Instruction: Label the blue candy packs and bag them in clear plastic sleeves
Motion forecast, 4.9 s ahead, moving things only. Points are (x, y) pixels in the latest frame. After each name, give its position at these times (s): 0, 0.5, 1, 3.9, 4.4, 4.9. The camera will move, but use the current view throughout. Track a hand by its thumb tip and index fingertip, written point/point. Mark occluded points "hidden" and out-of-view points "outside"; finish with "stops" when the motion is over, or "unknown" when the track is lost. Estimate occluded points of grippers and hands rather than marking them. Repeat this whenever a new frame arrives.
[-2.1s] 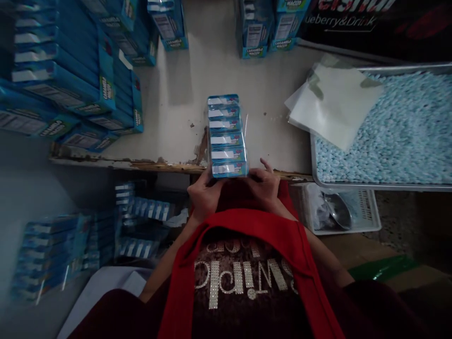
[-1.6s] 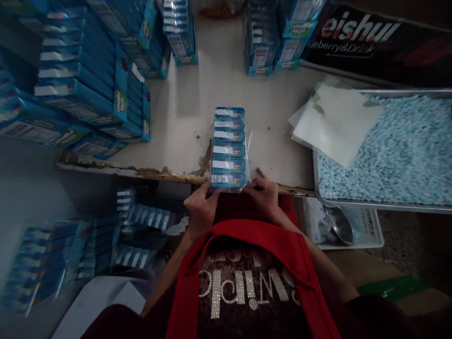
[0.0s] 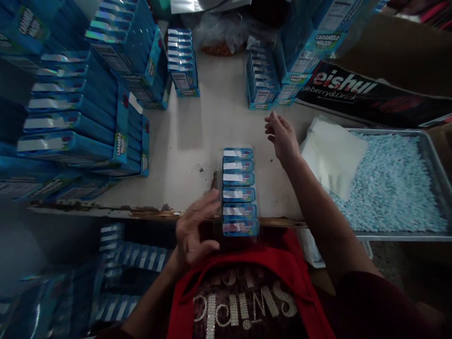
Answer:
bundle of blue candy packs: (239, 191) (239, 191) (236, 186) (271, 51) stops
bundle of blue candy packs: (183, 62) (183, 62) (183, 62) (200, 111) (225, 216) (231, 236)
clear plastic sleeve: hidden hidden hidden hidden (329, 172) (245, 159)
left hand: (221, 241)/(219, 202) (213, 174)/(209, 165) (231, 135)/(222, 144) (216, 145)/(182, 124) (217, 250)/(211, 232) (226, 288)/(221, 243)
right hand: (271, 109)/(265, 123) (268, 181)/(258, 172) (247, 141)/(249, 151) (312, 184)/(309, 177) (323, 163)/(332, 172) (232, 160)/(234, 157)

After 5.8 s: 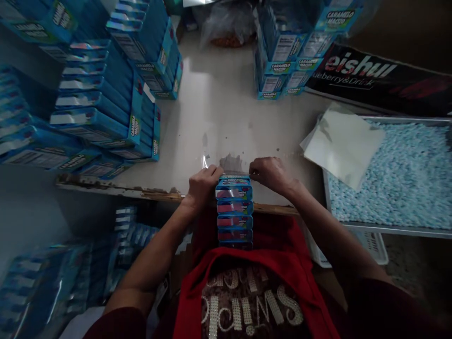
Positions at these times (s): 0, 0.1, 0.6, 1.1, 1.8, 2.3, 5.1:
bundle of blue candy packs: (234, 212) (234, 211) (233, 211) (233, 213) (232, 211) (227, 207) (254, 210)
clear plastic sleeve: (230, 155) (231, 154) (234, 151) (220, 147) (228, 161) (218, 166) (254, 177)
left hand: (219, 176)/(217, 177) (219, 174)/(217, 176) (213, 170)/(213, 172) (208, 183)/(208, 184) (210, 202)/(213, 199) (204, 212)/(204, 214) (244, 199)/(232, 179)
right hand: (253, 173)/(251, 175) (253, 174)/(252, 176) (252, 170)/(250, 175) (254, 181)/(251, 184) (256, 199)/(248, 194) (249, 211)/(239, 207) (259, 158)/(259, 140)

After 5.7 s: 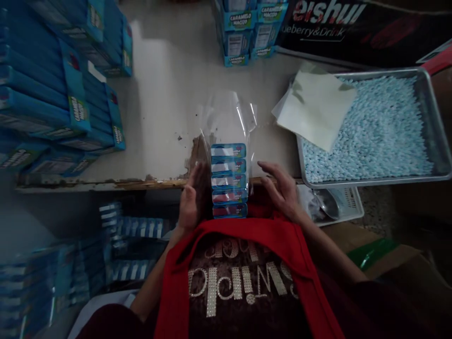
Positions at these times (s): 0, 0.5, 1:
bundle of blue candy packs: (229, 181) (232, 182) (225, 150)
clear plastic sleeve: (228, 146) (231, 162) (221, 142)
right hand: (262, 176)/(256, 162) (253, 226)/(247, 188) (238, 186)/(241, 149)

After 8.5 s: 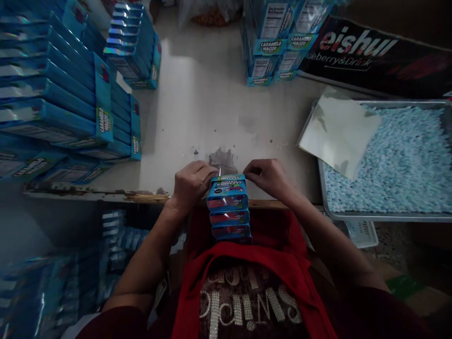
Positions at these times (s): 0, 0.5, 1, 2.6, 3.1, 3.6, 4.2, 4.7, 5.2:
bundle of blue candy packs: (229, 207) (223, 219) (226, 215) (255, 210) (259, 214) (257, 213) (256, 212) (255, 211) (256, 217)
clear plastic sleeve: (226, 155) (230, 131) (225, 134) (257, 153) (261, 155) (262, 157) (261, 155) (256, 155) (257, 174)
left hand: (216, 169)/(217, 172) (201, 184)/(203, 187) (201, 203)/(206, 200) (228, 198)/(225, 181) (236, 220)/(234, 182) (233, 214)/(237, 190) (236, 192)/(235, 187) unknown
right hand: (247, 172)/(243, 174) (247, 182)/(242, 189) (251, 209)/(240, 204) (274, 199)/(270, 183) (273, 205)/(265, 183) (278, 203)/(274, 187) (263, 193)/(258, 193) (282, 209)/(285, 194) (279, 223)/(260, 195)

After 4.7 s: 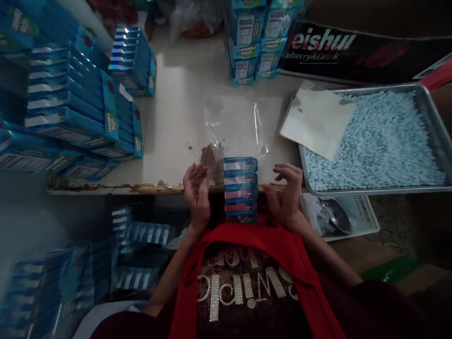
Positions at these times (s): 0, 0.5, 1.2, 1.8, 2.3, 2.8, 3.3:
bundle of blue candy packs: (241, 189) (241, 195) (235, 166) (233, 148) (235, 141) stops
clear plastic sleeve: (237, 141) (239, 156) (241, 151) (233, 144) (236, 139) (236, 142) (237, 139)
right hand: (263, 186)/(265, 173) (262, 198)/(248, 179) (244, 204)/(235, 183) (241, 184)/(240, 169) (245, 177)/(244, 170) (251, 184)/(245, 177) (247, 162)/(250, 143)

